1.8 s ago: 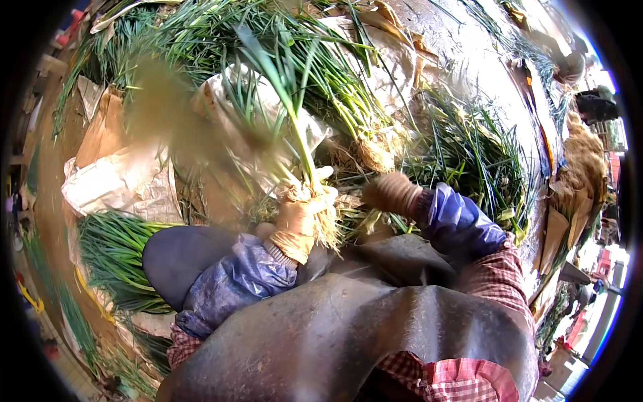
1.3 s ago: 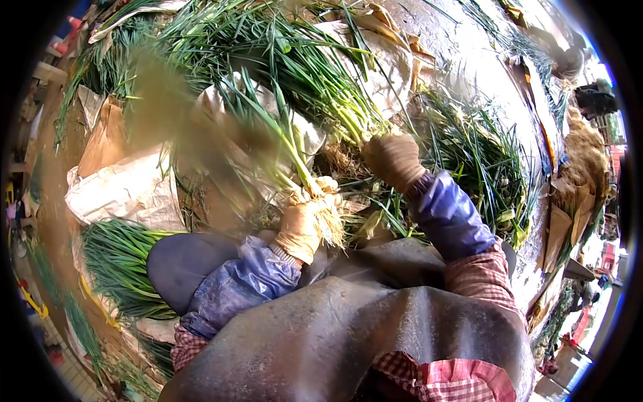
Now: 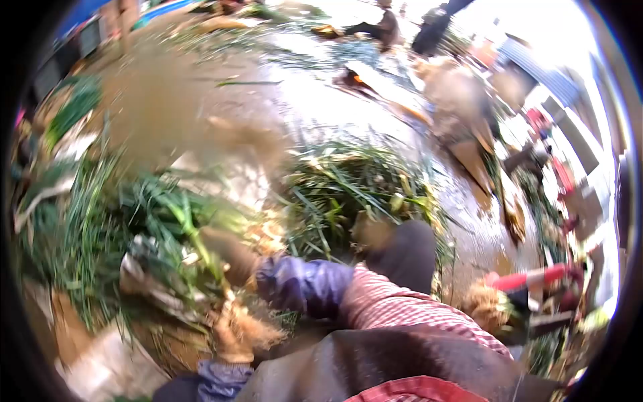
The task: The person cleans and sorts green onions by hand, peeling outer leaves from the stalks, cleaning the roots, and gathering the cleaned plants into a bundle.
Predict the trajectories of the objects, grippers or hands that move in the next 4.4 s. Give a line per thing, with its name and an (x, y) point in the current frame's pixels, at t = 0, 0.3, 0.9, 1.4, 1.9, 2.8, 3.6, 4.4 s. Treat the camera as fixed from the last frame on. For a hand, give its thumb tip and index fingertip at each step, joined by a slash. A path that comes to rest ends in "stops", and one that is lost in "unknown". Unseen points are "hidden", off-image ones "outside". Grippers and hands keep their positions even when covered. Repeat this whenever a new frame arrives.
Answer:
bunch of green onions: (206, 281) (199, 271) (220, 287) (216, 289) (205, 293) (219, 292) (220, 290) (219, 287)
left hand: (225, 303)/(225, 296) (224, 302)/(225, 296) (247, 297)/(239, 290) (254, 301)/(243, 296) (237, 299)/(232, 296) (247, 297)/(251, 290) (245, 299)/(247, 293) (251, 294)/(248, 285)
right hand: (199, 234)/(190, 240) (210, 266)/(202, 263) (239, 264)/(243, 268) (221, 251)/(226, 249) (217, 276)/(215, 278) (221, 263)/(219, 269) (272, 274)/(274, 271) (237, 289)/(243, 281)

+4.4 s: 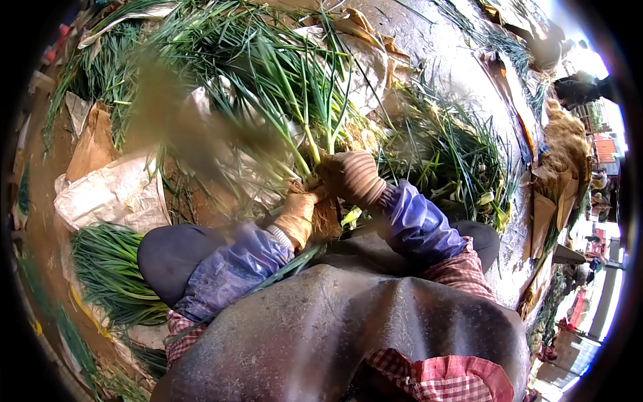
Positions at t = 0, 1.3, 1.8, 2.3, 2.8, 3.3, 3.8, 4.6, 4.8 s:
bunch of green onions: (297, 161) (309, 166) (290, 153) (290, 149) (284, 149) (280, 155) (287, 157) (304, 156) (300, 160)
green onion with roots: hidden hidden hidden (330, 110) (342, 83) (310, 135) (306, 140) (323, 144) (319, 148)
thin green onion stalk: hidden hidden hidden hidden hidden (356, 122) (340, 137) (408, 133) (453, 147)
left hand: (326, 187)/(328, 177) (327, 190)/(329, 186) (313, 178)/(316, 159) (310, 177)/(320, 166) (307, 174)/(315, 161) (303, 177)/(301, 172) (299, 176)/(301, 164) (309, 183)/(315, 171) (296, 182)/(302, 174)
right hand: (317, 174)/(327, 170) (331, 187)/(334, 199) (354, 133)/(353, 121) (337, 127)/(342, 125) (351, 98)/(353, 99) (322, 172)/(316, 164) (355, 140)/(345, 153) (361, 167)/(353, 169) (422, 154)/(412, 153)

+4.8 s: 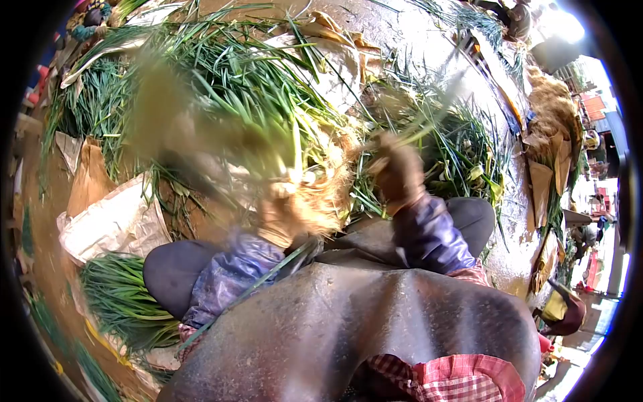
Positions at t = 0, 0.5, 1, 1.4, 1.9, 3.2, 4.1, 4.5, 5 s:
bunch of green onions: (281, 163) (282, 165) (281, 163) (277, 163) (276, 164) (259, 165) (278, 161) (277, 163) (285, 169)
thin green onion stalk: (427, 126) (465, 161) stops
left hand: (280, 184)/(285, 176) (306, 191)/(310, 184) (297, 190)/(296, 181) (298, 193)/(300, 183) (300, 186)/(298, 181) (300, 185)/(296, 179) (303, 188)/(307, 175) (300, 190)/(303, 176) (305, 205)/(315, 178)
right hand: (396, 137)/(387, 138) (307, 165)/(303, 169) (299, 183)/(294, 177) (340, 192)/(340, 190) (308, 180)/(308, 183) (285, 158)/(291, 164) (300, 165)/(297, 166) (308, 175)/(301, 166) (317, 206)/(324, 198)

